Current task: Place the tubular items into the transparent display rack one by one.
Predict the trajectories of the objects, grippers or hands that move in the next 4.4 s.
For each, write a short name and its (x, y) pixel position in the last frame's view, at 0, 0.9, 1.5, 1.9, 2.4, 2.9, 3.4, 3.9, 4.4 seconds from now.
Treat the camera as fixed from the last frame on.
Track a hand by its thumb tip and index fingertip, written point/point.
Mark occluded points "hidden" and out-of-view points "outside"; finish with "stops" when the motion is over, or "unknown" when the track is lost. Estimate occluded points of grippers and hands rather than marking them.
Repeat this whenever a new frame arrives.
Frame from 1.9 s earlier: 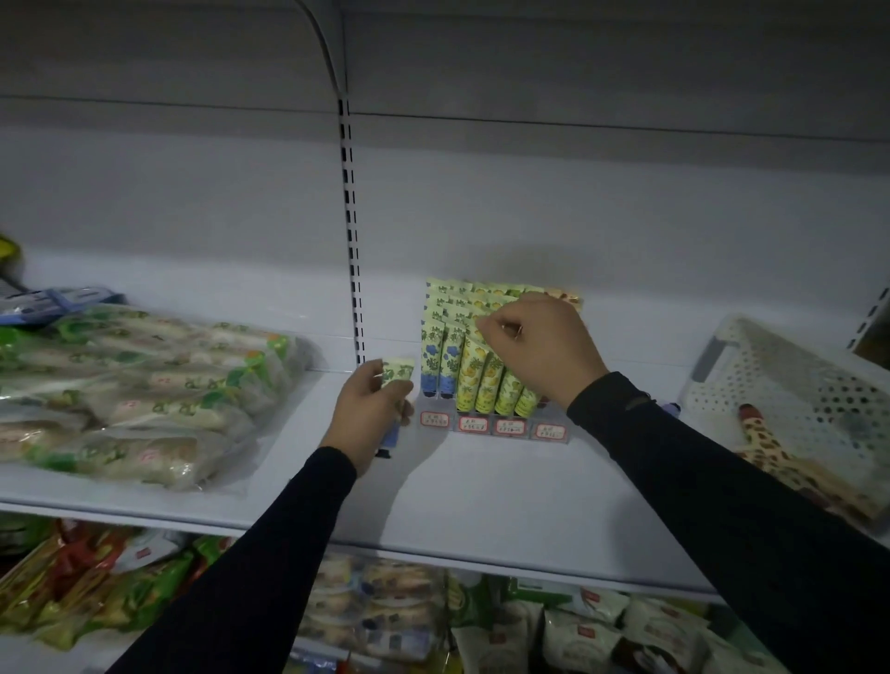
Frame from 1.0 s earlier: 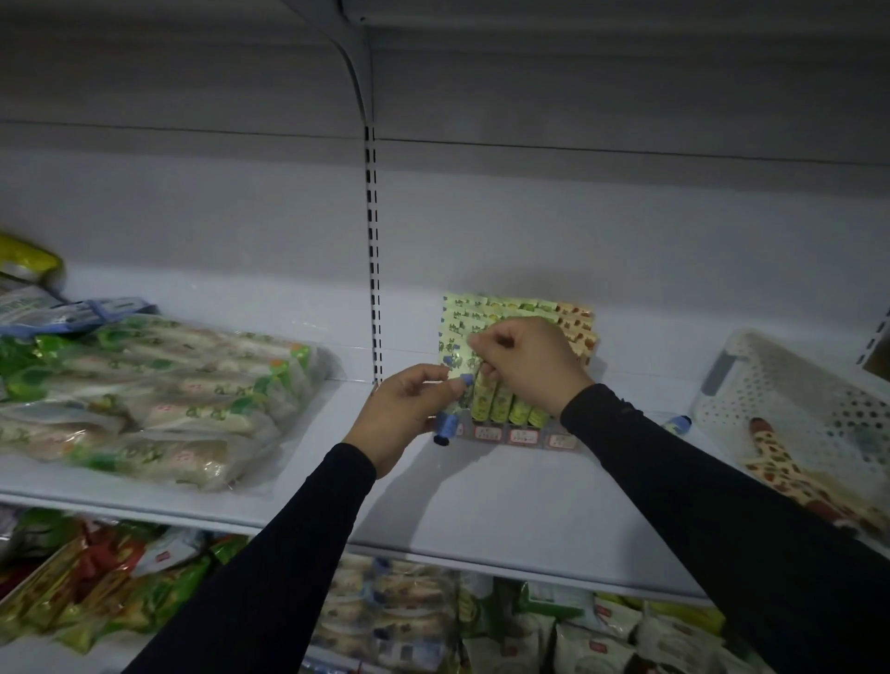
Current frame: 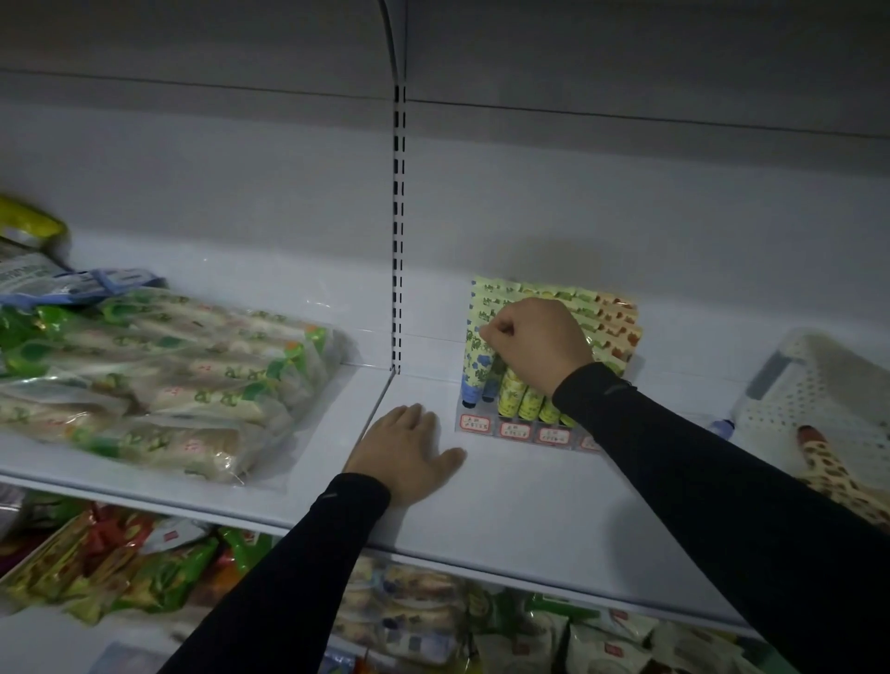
right hand: (483, 320)/(511, 349) (474, 334)/(496, 356) (475, 337)/(499, 354) (474, 337)/(493, 351) (476, 333)/(506, 357) (495, 337)/(503, 356) (476, 329)/(492, 346) (477, 333)/(494, 354) (477, 336)/(493, 349)

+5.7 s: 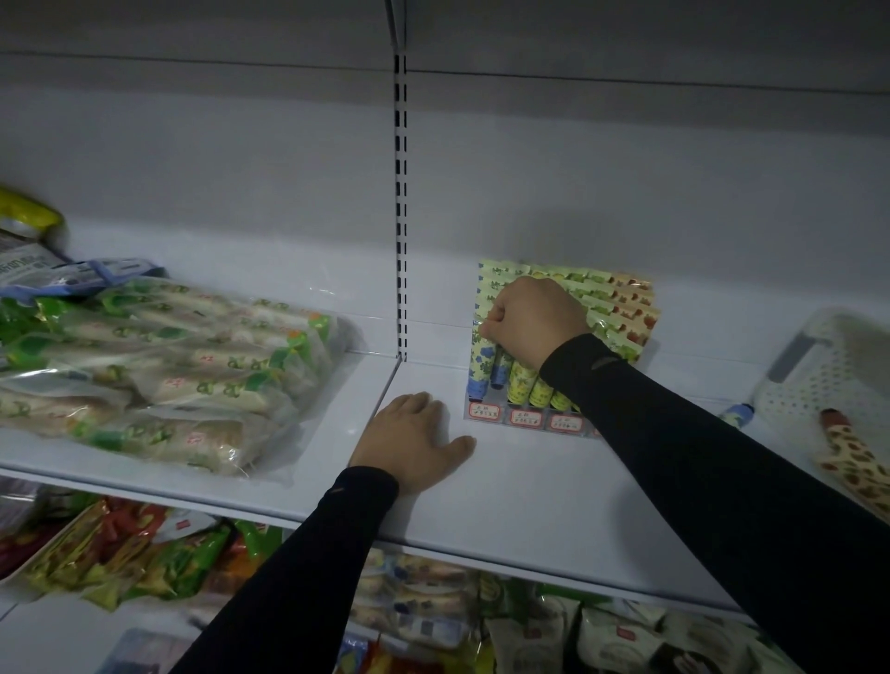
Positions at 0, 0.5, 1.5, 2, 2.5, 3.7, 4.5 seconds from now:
green tube with blue end: (736, 417) (736, 417) (736, 417) (736, 417) (736, 417) hidden (781, 432)
beige tube with red end: (845, 441) (845, 441) (845, 441) (845, 441) (845, 441) (845, 441) (871, 425)
left hand: (470, 437)/(438, 430) (469, 437)/(437, 431) (469, 437)/(437, 432) (469, 437)/(436, 431) (469, 437)/(437, 432) (467, 436)/(435, 436) (745, 473)/(724, 432)
right hand: (489, 319)/(499, 328) (497, 321)/(507, 332) (490, 315)/(514, 336) (488, 318)/(493, 331) (488, 320)/(497, 334) (551, 292)/(555, 299) (819, 438)/(851, 425)

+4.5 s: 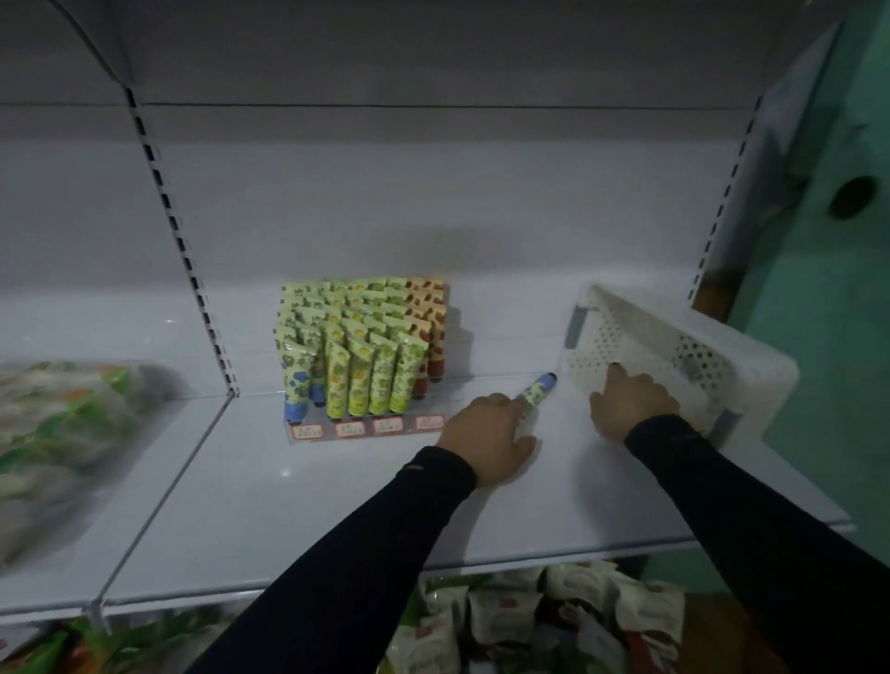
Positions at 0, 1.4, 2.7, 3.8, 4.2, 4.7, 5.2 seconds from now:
green tube with blue end: (533, 396) (404, 385) (309, 414) (289, 367) (286, 379) (297, 380) (298, 380)
beige tube with red end: (617, 372) (472, 414) (206, 445) (221, 351) stops
left hand: (532, 435)/(521, 402) (406, 409)/(418, 410) (268, 422)/(257, 385) (274, 336)/(269, 356) stops
right hand: (596, 390)/(621, 374) (489, 390)/(487, 387) (305, 389)/(310, 351) (299, 321)/(312, 336) (300, 337)/(323, 359) (309, 341)/(338, 364) (307, 342)/(342, 362)

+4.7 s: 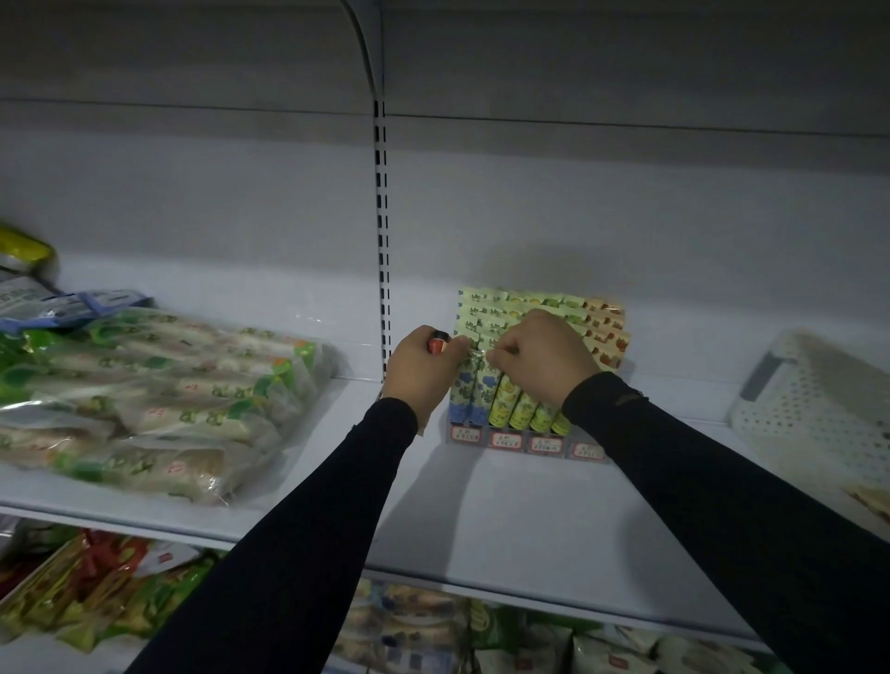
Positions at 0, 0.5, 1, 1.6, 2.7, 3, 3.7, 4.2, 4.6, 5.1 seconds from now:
beige tube with red end: (435, 347) (432, 346) (432, 348) (426, 344) (645, 368) (675, 376) (689, 371) (650, 385) (646, 385) (643, 385)
left hand: (462, 336)/(451, 355) (456, 339)/(448, 354) (458, 335)/(447, 357) (447, 331)/(444, 350) (593, 372)/(580, 389) (624, 405)/(612, 393) (614, 351)/(580, 319) (619, 363)/(574, 319) (614, 365)/(571, 321) (597, 356)/(573, 313)
right hand: (490, 347)/(519, 375) (488, 348)/(520, 373) (483, 348)/(503, 369) (493, 334)/(509, 361) (644, 329)/(633, 349) (671, 332)/(653, 347) (678, 335)/(665, 342) (635, 350)/(629, 361) (630, 349)/(625, 363) (625, 345)/(636, 370)

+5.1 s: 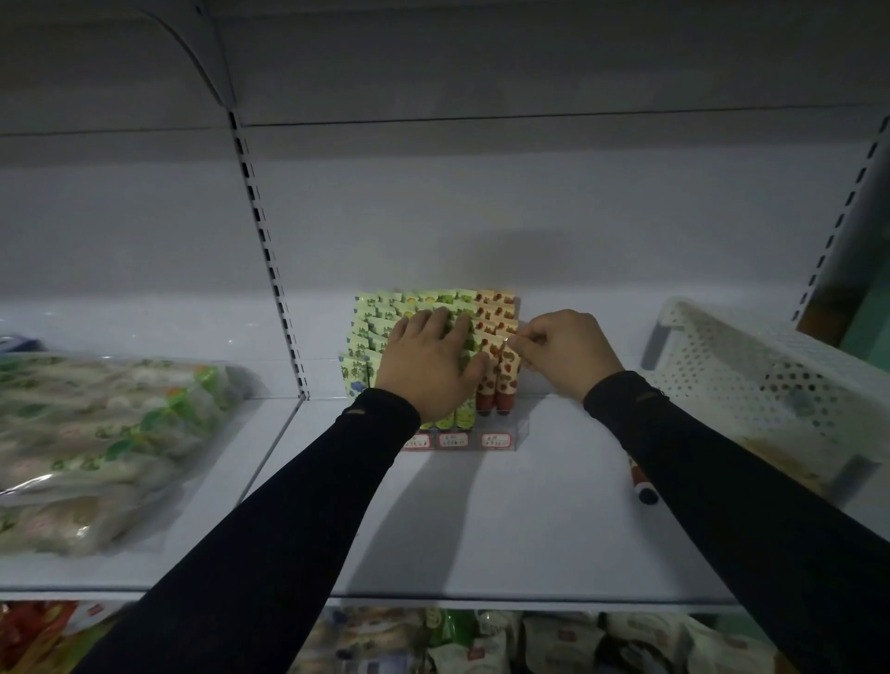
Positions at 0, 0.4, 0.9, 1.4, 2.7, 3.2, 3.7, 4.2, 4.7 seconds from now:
beige tube with red end: (508, 374) (507, 373) (509, 401) stops
beige tube with red end: (641, 482) (641, 482) (641, 482) (641, 482) (557, 454) (407, 394) (396, 389) (388, 379) (392, 382)
beige tube with red end: (782, 464) (782, 464) hidden hidden (618, 424) (540, 398) (508, 378) (488, 390) (488, 391)
left hand: (483, 347)/(463, 307) (483, 348)/(463, 310) (489, 348)/(472, 314) (613, 454)/(596, 404) (549, 418)/(537, 405) (432, 370)/(433, 356) (422, 372)/(421, 361) (410, 366)/(407, 342) (410, 374)/(409, 353)
right hand: (511, 334)/(526, 356) (505, 335)/(523, 354) (573, 340)/(586, 369) (684, 437)/(711, 427) (620, 394)/(607, 395) (548, 364)/(544, 367) (515, 341)/(513, 347) (491, 354)/(494, 361) (489, 356)/(494, 365)

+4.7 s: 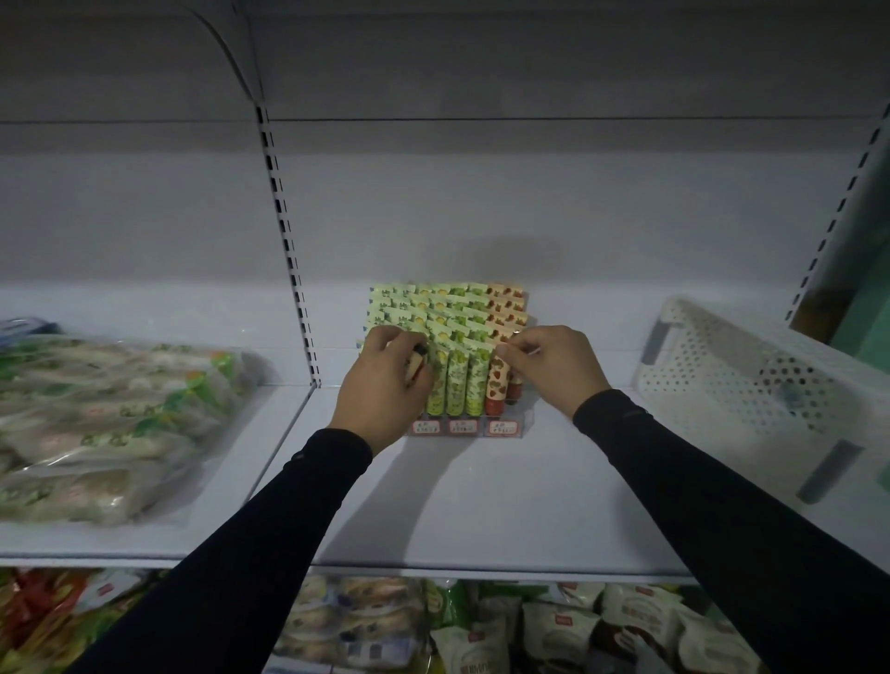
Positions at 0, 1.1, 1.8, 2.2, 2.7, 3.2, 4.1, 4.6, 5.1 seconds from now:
beige tube with red end: (414, 364) (486, 382) (537, 348) (528, 373) (519, 378) (517, 380) (508, 398) stops
left hand: (426, 360)/(425, 340) (469, 339)/(465, 318) (488, 372)/(484, 351) (456, 369)/(437, 331) (450, 366)/(438, 320) (450, 367)/(437, 321) (420, 357)/(410, 306) (382, 360)/(388, 332) (375, 356)/(388, 333)
right hand: (500, 345)/(504, 355) (495, 348)/(492, 374) (566, 318)/(558, 318) (544, 340)/(536, 344) (524, 345)/(526, 347) (518, 346)/(523, 356) (500, 331)/(500, 333) (451, 346)/(467, 362) (451, 342)/(463, 355)

